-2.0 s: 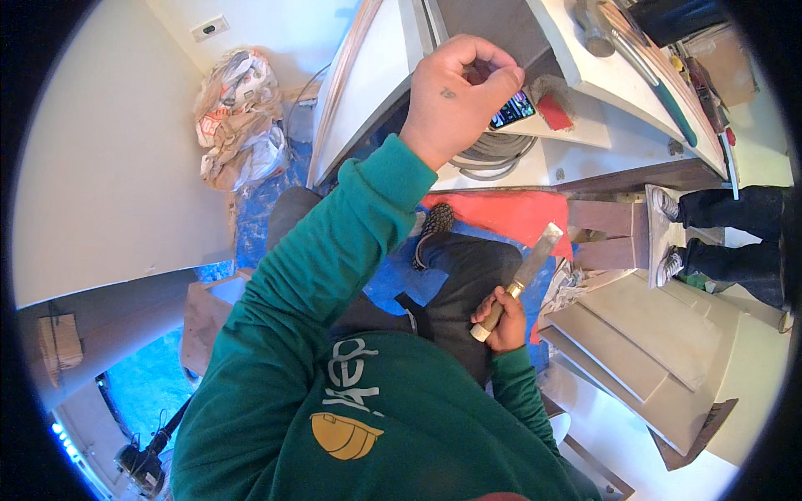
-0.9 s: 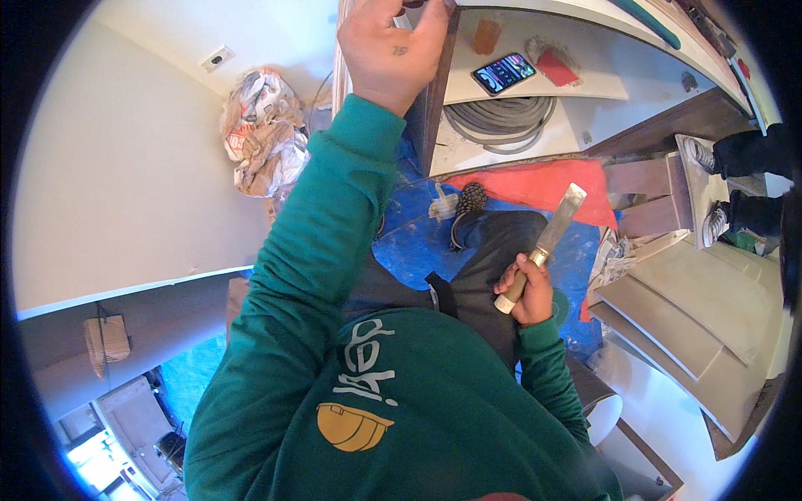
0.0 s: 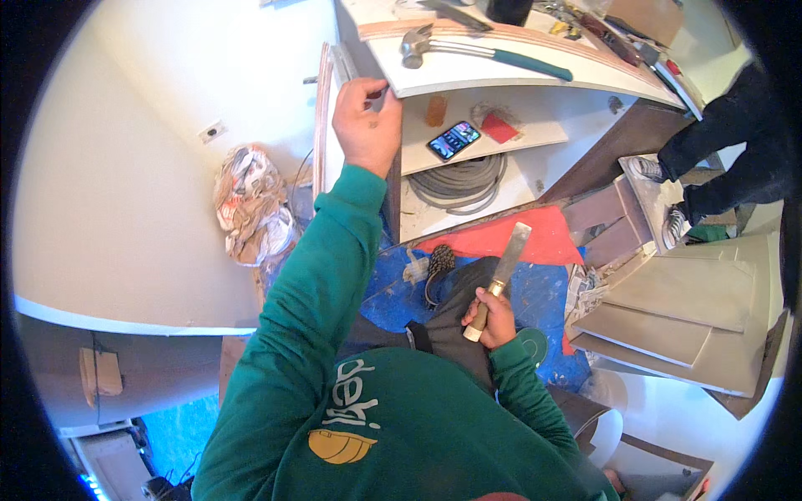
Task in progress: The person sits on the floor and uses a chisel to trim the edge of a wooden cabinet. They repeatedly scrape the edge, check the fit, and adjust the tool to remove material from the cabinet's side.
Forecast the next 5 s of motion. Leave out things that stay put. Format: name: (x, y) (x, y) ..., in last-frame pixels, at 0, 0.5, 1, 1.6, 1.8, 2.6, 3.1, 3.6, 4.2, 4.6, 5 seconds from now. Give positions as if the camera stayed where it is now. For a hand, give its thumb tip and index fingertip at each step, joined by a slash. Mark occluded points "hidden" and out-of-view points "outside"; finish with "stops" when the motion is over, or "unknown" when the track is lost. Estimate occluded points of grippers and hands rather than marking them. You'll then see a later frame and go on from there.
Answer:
left hand: (394, 93)/(384, 84) (391, 92)/(384, 88) (381, 120)/(371, 128) (375, 352)/(382, 344) (377, 357)/(383, 349) (383, 354)/(384, 350) (390, 297)/(392, 286) (411, 108)/(355, 77) (404, 106)/(362, 72) (409, 127)/(378, 95) (424, 126)/(388, 93)

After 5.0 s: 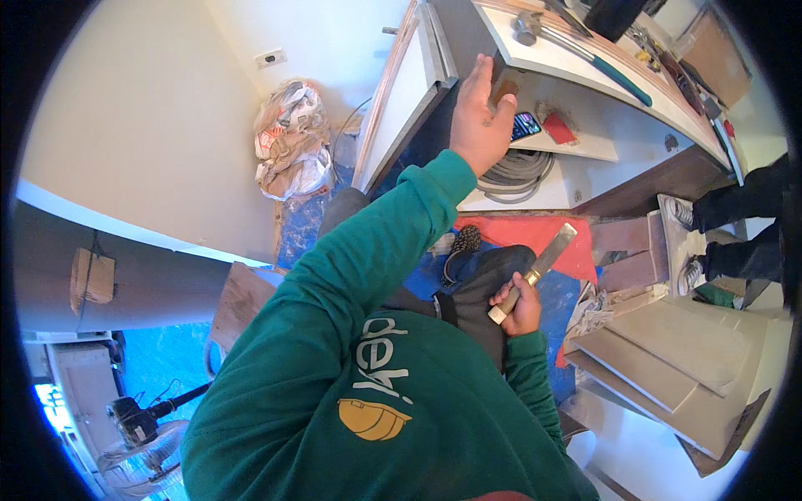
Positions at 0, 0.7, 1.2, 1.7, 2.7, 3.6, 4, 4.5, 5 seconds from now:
wooden-handled chisel knife: (533, 276) (528, 270) (532, 272) (528, 269) (581, 267) (577, 201) (569, 149) (571, 138) (566, 142)
left hand: (510, 99)/(483, 59) (508, 93)/(497, 55) (496, 56)/(491, 55) (500, 56)/(491, 56) (507, 220)/(505, 221) (505, 146)/(504, 118) (499, 103)/(500, 69) (492, 113)/(499, 71) (479, 119)/(485, 80)
right hand: (517, 275)/(513, 282) (512, 272)/(510, 277) (516, 272)/(512, 282) (510, 270)/(508, 276) (570, 257)/(553, 241) (547, 168)/(554, 147) (534, 111)/(553, 99) (537, 97)/(549, 86) (531, 101)/(549, 91)

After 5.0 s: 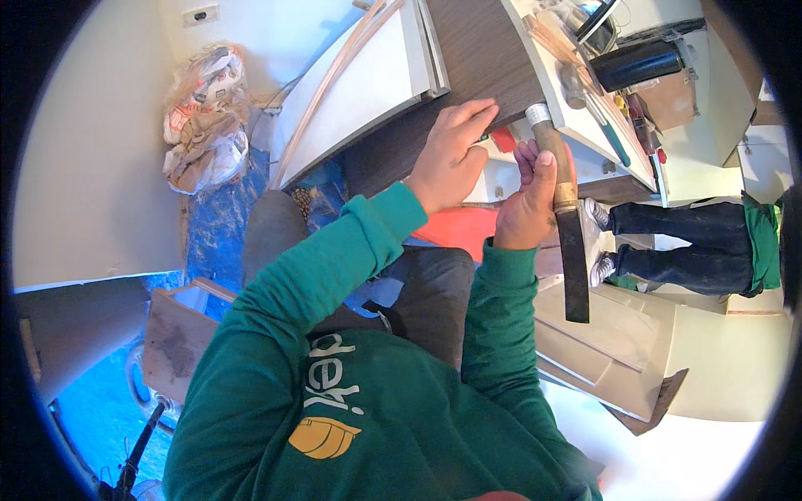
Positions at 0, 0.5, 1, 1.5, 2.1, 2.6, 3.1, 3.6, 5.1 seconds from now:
wooden-handled chisel knife: (565, 203) (536, 226) (538, 218) (533, 197) (460, 293) (436, 294) (440, 288) (440, 288) (638, 132)
left hand: (477, 152)/(494, 111) (295, 216)/(292, 204) (303, 225)/(291, 202) (301, 227)/(291, 204) (313, 245)/(306, 234) (412, 268)/(414, 244) (440, 213)/(458, 215) (452, 262)/(449, 271) (311, 222)/(294, 200)
right hand: (547, 158)/(555, 143) (517, 187)/(526, 173) (528, 176)/(535, 159) (525, 150)/(533, 137) (427, 292)/(428, 283) (411, 305)/(410, 299) (416, 298)/(416, 293) (415, 297)/(415, 292) (635, 144)/(640, 131)

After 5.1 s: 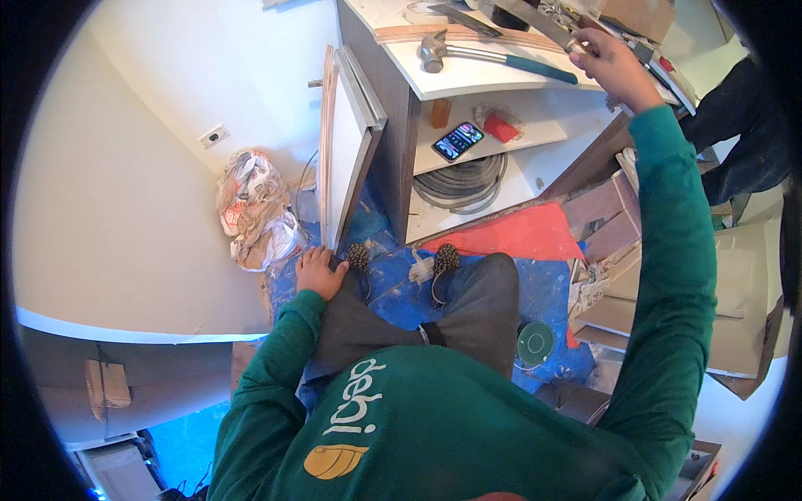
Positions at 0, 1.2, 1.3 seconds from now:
wooden-handled chisel knife: (566, 43) (516, 37) (515, 36)
right hand: (569, 55)/(572, 40) (525, 29)/(536, 25) (525, 26)/(536, 21)

